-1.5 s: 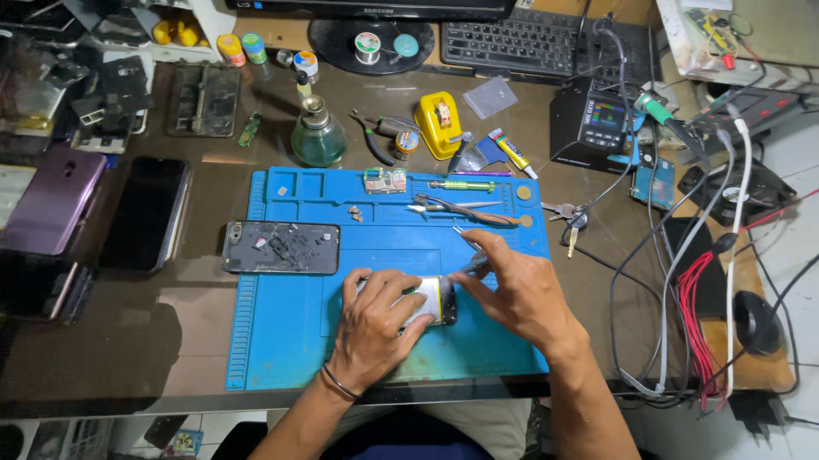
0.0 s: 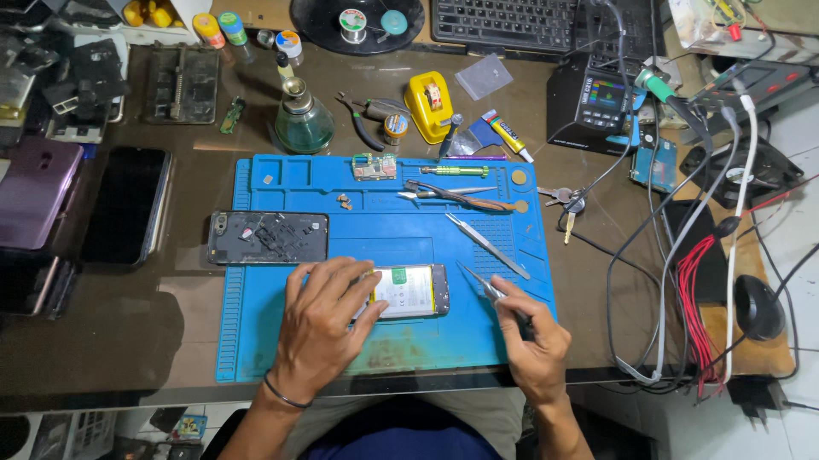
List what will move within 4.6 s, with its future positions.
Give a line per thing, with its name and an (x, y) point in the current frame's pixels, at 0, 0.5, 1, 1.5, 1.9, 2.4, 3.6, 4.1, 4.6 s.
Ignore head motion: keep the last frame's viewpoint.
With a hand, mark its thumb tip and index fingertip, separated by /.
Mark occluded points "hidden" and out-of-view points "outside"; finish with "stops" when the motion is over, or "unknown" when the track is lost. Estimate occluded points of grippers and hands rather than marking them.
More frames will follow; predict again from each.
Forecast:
opened phone body with exposed battery: (398, 291) (390, 296) (385, 300) (375, 273) (393, 288) (356, 299) (377, 296) (397, 277) (407, 287)
small phone motherboard: (375, 166) (375, 166) (375, 166) (375, 166) (375, 166) (375, 166) (431, 242) (469, 250) (472, 247)
silver screwdriver with black cap: (496, 295) (469, 285) (475, 291) (481, 298) stops
left hand: (382, 302)/(379, 277) (363, 327)/(356, 275) (367, 331)/(365, 275) (375, 290)/(380, 274) (387, 300)/(392, 277) (361, 298)/(363, 277) (380, 288)/(383, 261) (405, 263)/(404, 197) (412, 271)/(415, 223)
right hand: (500, 308)/(498, 301) (473, 317)/(470, 297) (411, 326)/(404, 265) (389, 327)/(415, 267) (417, 324)/(414, 310) (405, 317)/(403, 280) (449, 250)/(452, 245) (485, 256)/(487, 250) (486, 260)/(492, 254)

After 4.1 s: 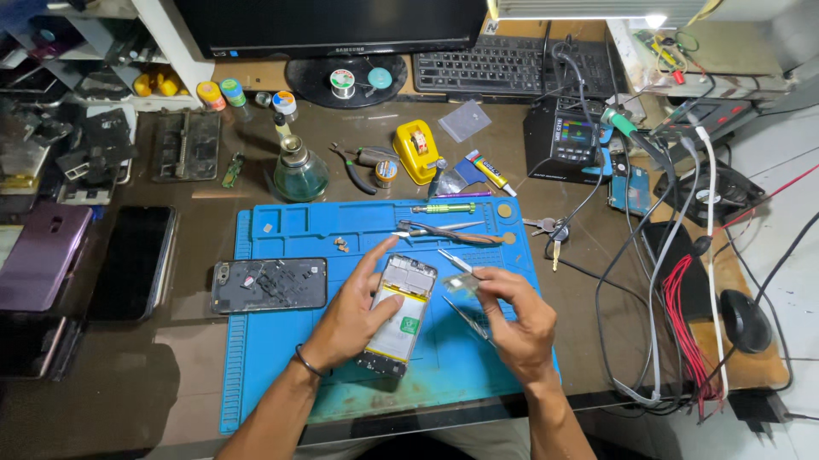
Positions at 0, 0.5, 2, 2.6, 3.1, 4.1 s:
opened phone body with exposed battery: (397, 316) (407, 325) (386, 302) (390, 309) (391, 310) (395, 319)
small phone motherboard: (463, 286) (465, 283) (431, 300) stops
brown-handled cleaning brush: (450, 235) (450, 235) (468, 235) (462, 263) (457, 279) (472, 272)
left hand: (403, 302)/(400, 239) (411, 309)/(411, 263) (398, 297)/(407, 267) (405, 301)/(410, 273) (407, 304)/(412, 276) (409, 313)/(419, 287)
right hand: (479, 291)/(481, 285) (480, 295)/(485, 289) (465, 245)/(457, 236) (489, 258)/(461, 258) (490, 269)/(466, 270) (509, 268)/(482, 264)

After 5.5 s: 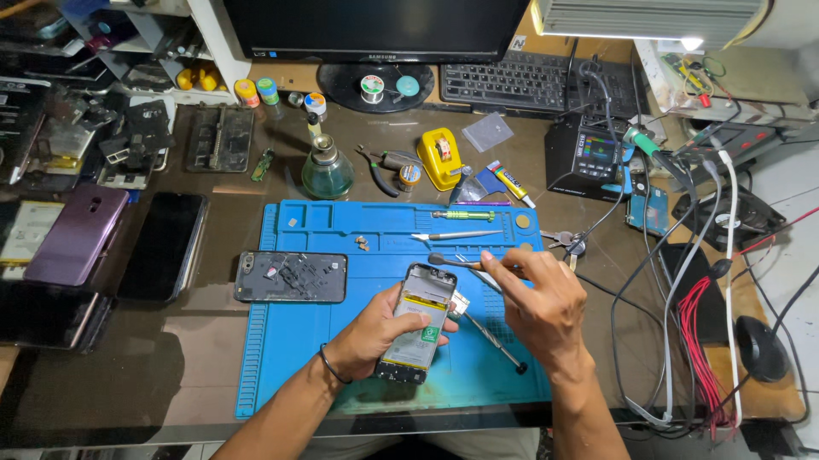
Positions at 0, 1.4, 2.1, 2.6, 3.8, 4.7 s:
opened phone body with exposed battery: (416, 323) (405, 307) (392, 295) (414, 361) (397, 334) (407, 335)
small phone motherboard: (457, 304) (457, 304) (457, 304) (457, 304) (473, 314) (464, 318)
brown-handled cleaning brush: (482, 266) (505, 292) (493, 298) stops
left hand: (431, 320)/(442, 297) (420, 300)/(428, 272) (387, 282)/(394, 268) (395, 375)/(375, 312) (403, 316)/(415, 274) (422, 367)/(443, 282)
right hand: (507, 269)/(483, 267) (518, 296)/(509, 288) (403, 366)/(432, 306) (433, 387)/(437, 339) (466, 323)/(481, 277) (472, 325)/(481, 291)

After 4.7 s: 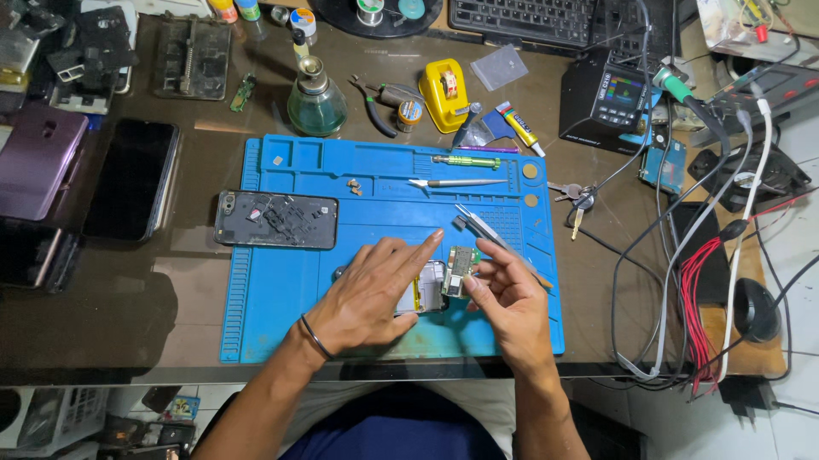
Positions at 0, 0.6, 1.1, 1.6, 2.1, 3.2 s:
small phone motherboard: (461, 272) (444, 281) (443, 283) (436, 283) (446, 291) (461, 284)
left hand: (414, 320)/(440, 233) (438, 311)/(445, 247) (436, 314)/(441, 250) (432, 313)/(434, 250) (439, 315)/(436, 273) (419, 327)/(422, 299)
right hand: (469, 279)/(480, 244) (459, 289)/(468, 249) (458, 291)/(465, 251) (470, 295)/(463, 264) (455, 296)/(442, 288) (466, 303)/(469, 282)

